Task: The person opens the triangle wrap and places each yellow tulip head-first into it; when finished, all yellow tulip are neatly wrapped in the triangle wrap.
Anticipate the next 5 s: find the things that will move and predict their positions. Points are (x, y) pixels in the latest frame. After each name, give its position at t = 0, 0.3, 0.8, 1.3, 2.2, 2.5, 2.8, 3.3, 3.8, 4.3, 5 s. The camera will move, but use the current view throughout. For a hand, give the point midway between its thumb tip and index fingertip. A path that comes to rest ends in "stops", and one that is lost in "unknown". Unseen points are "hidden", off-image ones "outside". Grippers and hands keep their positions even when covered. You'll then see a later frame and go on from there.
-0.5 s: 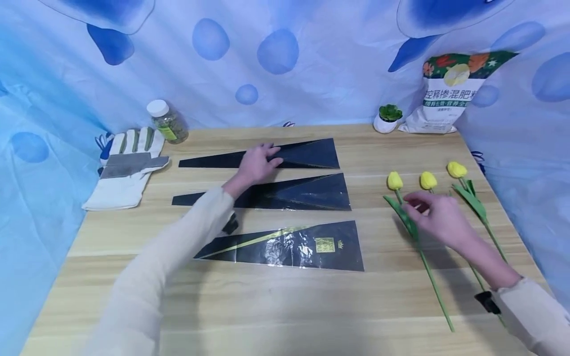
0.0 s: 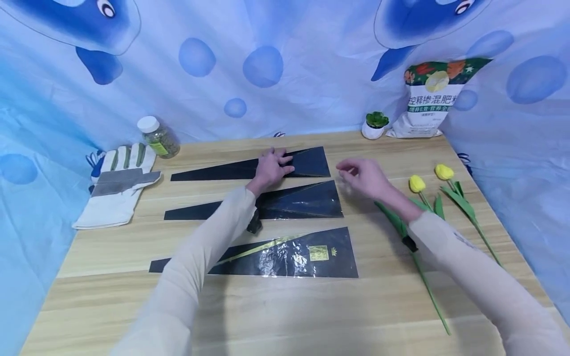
yellow tulip with green stem: (411, 247) (411, 247) (411, 247) (411, 247) (411, 247) (412, 246) (410, 248) (407, 252) (405, 229) (406, 181) (398, 144)
right hand: (337, 171) (329, 157) (330, 158) (377, 178) (412, 247) (410, 252) (408, 255) (405, 255) (402, 233) (402, 184) (393, 145)

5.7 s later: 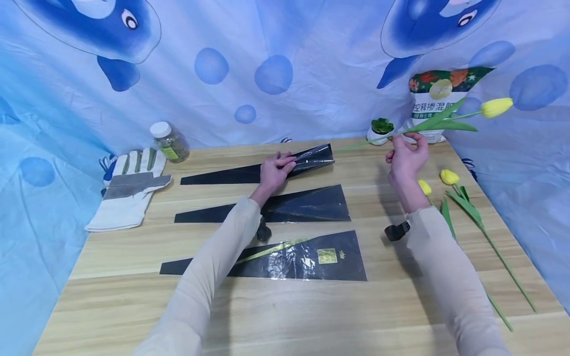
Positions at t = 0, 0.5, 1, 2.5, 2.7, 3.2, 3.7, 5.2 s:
yellow tulip with green stem: (402, 133) (380, 143) (361, 148) (344, 161) (344, 161) (342, 164) (336, 164) (336, 165)
right hand: (395, 134) (374, 145) (353, 148) (334, 160) (334, 161) (336, 163) (366, 154) (377, 159)

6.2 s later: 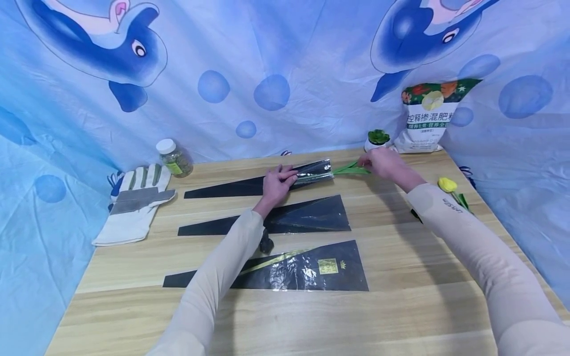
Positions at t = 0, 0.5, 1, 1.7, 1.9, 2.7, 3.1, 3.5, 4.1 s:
yellow tulip with green stem: (328, 174) (328, 174) (319, 176) (303, 179) (299, 178) (294, 180) (292, 181) (291, 181) (285, 181)
right hand: (359, 167) (359, 165) (351, 168) (335, 173) (333, 175) (330, 174) (348, 167) (345, 170) (338, 171)

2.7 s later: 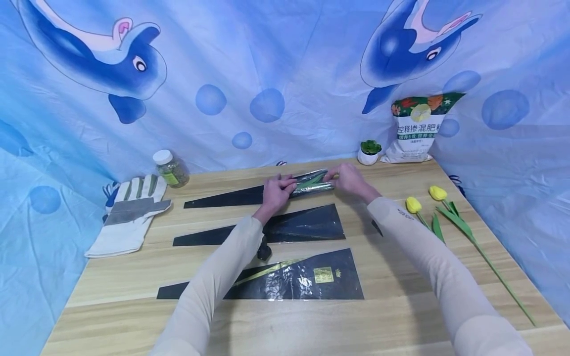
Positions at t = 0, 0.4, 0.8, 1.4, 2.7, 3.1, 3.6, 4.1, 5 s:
yellow tulip with green stem: (289, 188) (287, 189) (287, 189) (280, 189) (264, 192) (264, 189) (265, 186) stops
right hand: (324, 183) (341, 175) (339, 179) (332, 179) (331, 174) (340, 180) (350, 193) (353, 205) (350, 209)

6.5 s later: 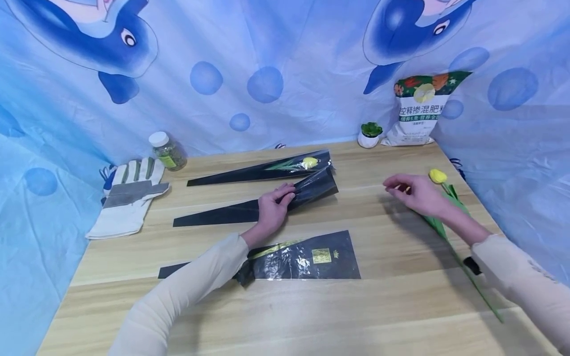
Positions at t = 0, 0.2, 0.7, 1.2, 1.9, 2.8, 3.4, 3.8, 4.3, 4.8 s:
yellow tulip with green stem: (447, 242) (447, 242) (447, 242) (449, 243) (447, 244) (432, 218) (420, 167) (407, 148) (398, 139) (385, 147)
right hand: (384, 190) (409, 199) (453, 246) (453, 250) (446, 249) (431, 224) (414, 174) (399, 153) (390, 144) (376, 152)

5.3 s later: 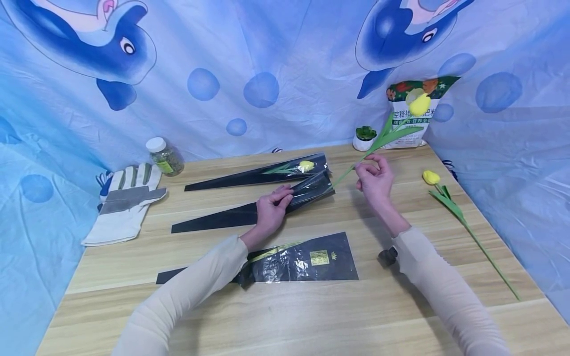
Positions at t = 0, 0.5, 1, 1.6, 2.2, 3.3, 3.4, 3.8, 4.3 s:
yellow tulip with green stem: (367, 155) (357, 165) (350, 171) (347, 171) (346, 173) (342, 179) stops
right hand: (357, 162) (348, 170) (342, 175) (339, 176) (339, 176) (333, 182) stops

